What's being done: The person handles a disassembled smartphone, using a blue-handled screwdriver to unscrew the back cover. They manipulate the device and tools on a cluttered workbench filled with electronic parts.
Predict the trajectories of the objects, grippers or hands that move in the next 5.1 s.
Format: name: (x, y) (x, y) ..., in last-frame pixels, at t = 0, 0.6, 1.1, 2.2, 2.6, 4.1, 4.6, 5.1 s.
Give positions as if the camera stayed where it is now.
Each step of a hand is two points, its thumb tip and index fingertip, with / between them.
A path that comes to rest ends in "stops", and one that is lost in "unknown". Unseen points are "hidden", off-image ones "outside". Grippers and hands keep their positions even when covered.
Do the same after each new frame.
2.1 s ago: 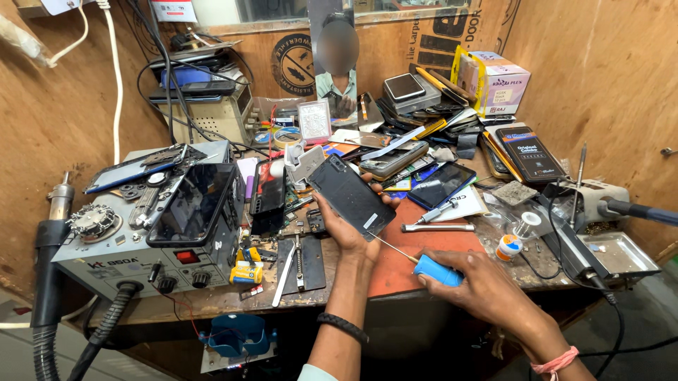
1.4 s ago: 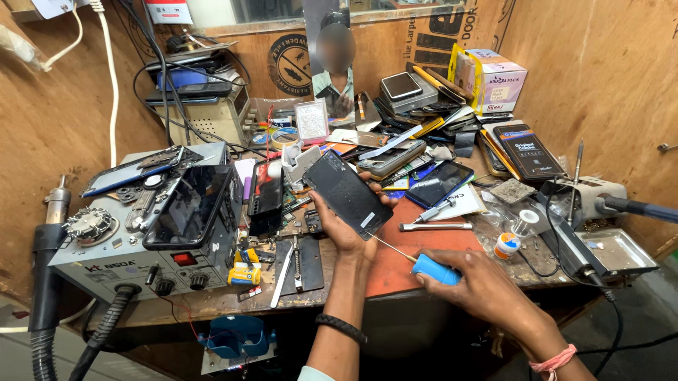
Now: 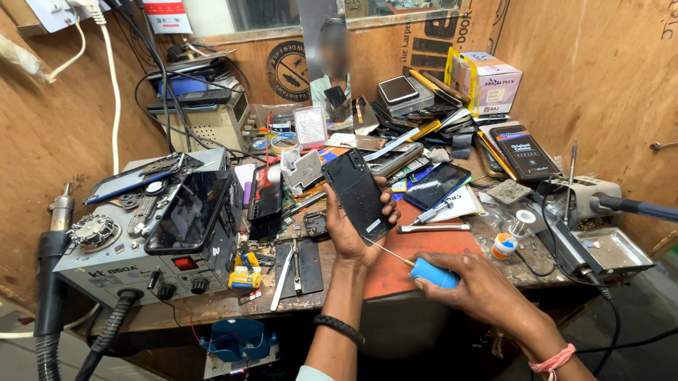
black smartphone: (358, 196) (357, 197) (352, 197) (349, 197) (350, 196) (341, 199) (349, 198) (363, 189)
blue-handled screwdriver: (431, 272) (427, 272) (417, 272) (409, 272) (406, 270) (402, 273) (402, 270) (405, 264)
left hand: (321, 185)/(380, 181) (318, 186)/(378, 181) (312, 189)/(369, 181) (309, 190)/(365, 179) (308, 189)/(364, 179) (302, 191)/(357, 178) (308, 190)/(366, 179) (335, 184)/(378, 176)
right hand: (417, 285)/(417, 262) (415, 285)/(413, 258) (405, 284)/(405, 269) (397, 284)/(399, 257) (394, 282)/(397, 255) (389, 282)/(393, 266) (389, 278)/(393, 261) (390, 265)/(398, 252)

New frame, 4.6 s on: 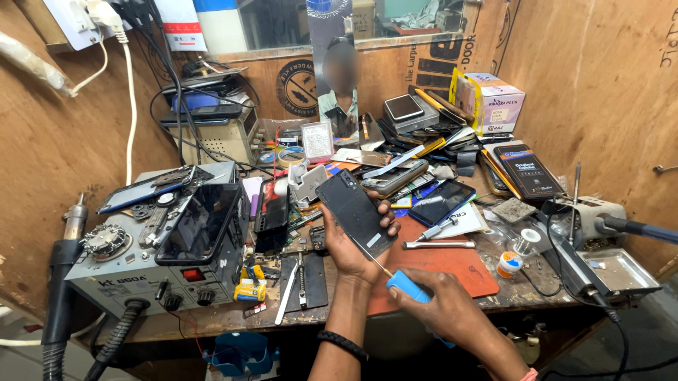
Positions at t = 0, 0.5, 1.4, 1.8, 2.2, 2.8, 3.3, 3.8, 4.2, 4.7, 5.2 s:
black smartphone: (355, 214) (368, 205) (364, 197) (365, 201) (368, 201) (375, 204) (382, 205) (384, 204) (388, 205) stops
blue-handled screwdriver: (407, 287) (410, 280) (416, 272) (423, 270) stops
left hand: (315, 205)/(371, 196) (341, 200)/(383, 192) (359, 207)/(359, 201) (361, 206)/(357, 201) (350, 206)/(358, 202) (355, 206)/(363, 204) (360, 207)/(368, 202) (363, 206)/(371, 203) (367, 206)/(375, 205) stops
right hand: (394, 295)/(397, 277) (394, 282)/(402, 269) (401, 275)/(413, 252) (408, 275)/(418, 259) (411, 274)/(419, 262) (410, 277)/(418, 264) (409, 272)/(412, 258) stops

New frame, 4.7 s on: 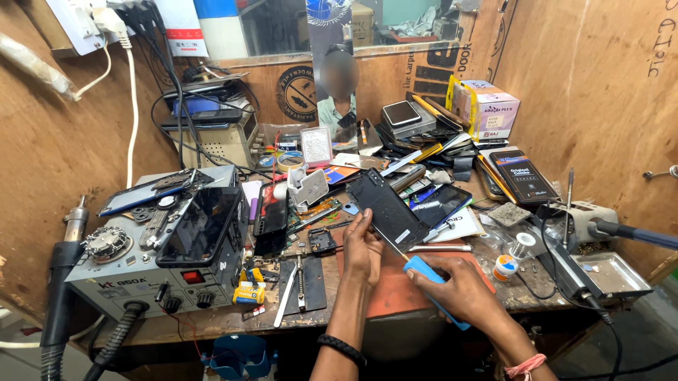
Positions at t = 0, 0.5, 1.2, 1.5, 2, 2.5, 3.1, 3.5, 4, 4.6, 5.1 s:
black smartphone: (387, 210) (389, 209) (398, 214) (398, 213) (390, 210) (389, 210) (394, 217) (354, 203) (370, 198) stops
left hand: (367, 211)/(374, 208) (369, 210)/(377, 208) (376, 222)/(384, 216) (382, 230)/(390, 212) (357, 209)/(374, 209) (359, 209)/(374, 202) (374, 211)/(386, 211) (358, 215)/(356, 209) (366, 210)/(364, 208) stops
right hand: (411, 275)/(410, 262) (412, 274)/(410, 264) (414, 270)/(412, 262) (414, 269)/(415, 271) (414, 274)/(411, 263) (413, 274)/(410, 263) (416, 271)/(413, 265) (429, 262)/(420, 265) (423, 263)/(419, 257) (417, 263)/(424, 280) (417, 265)/(417, 270)

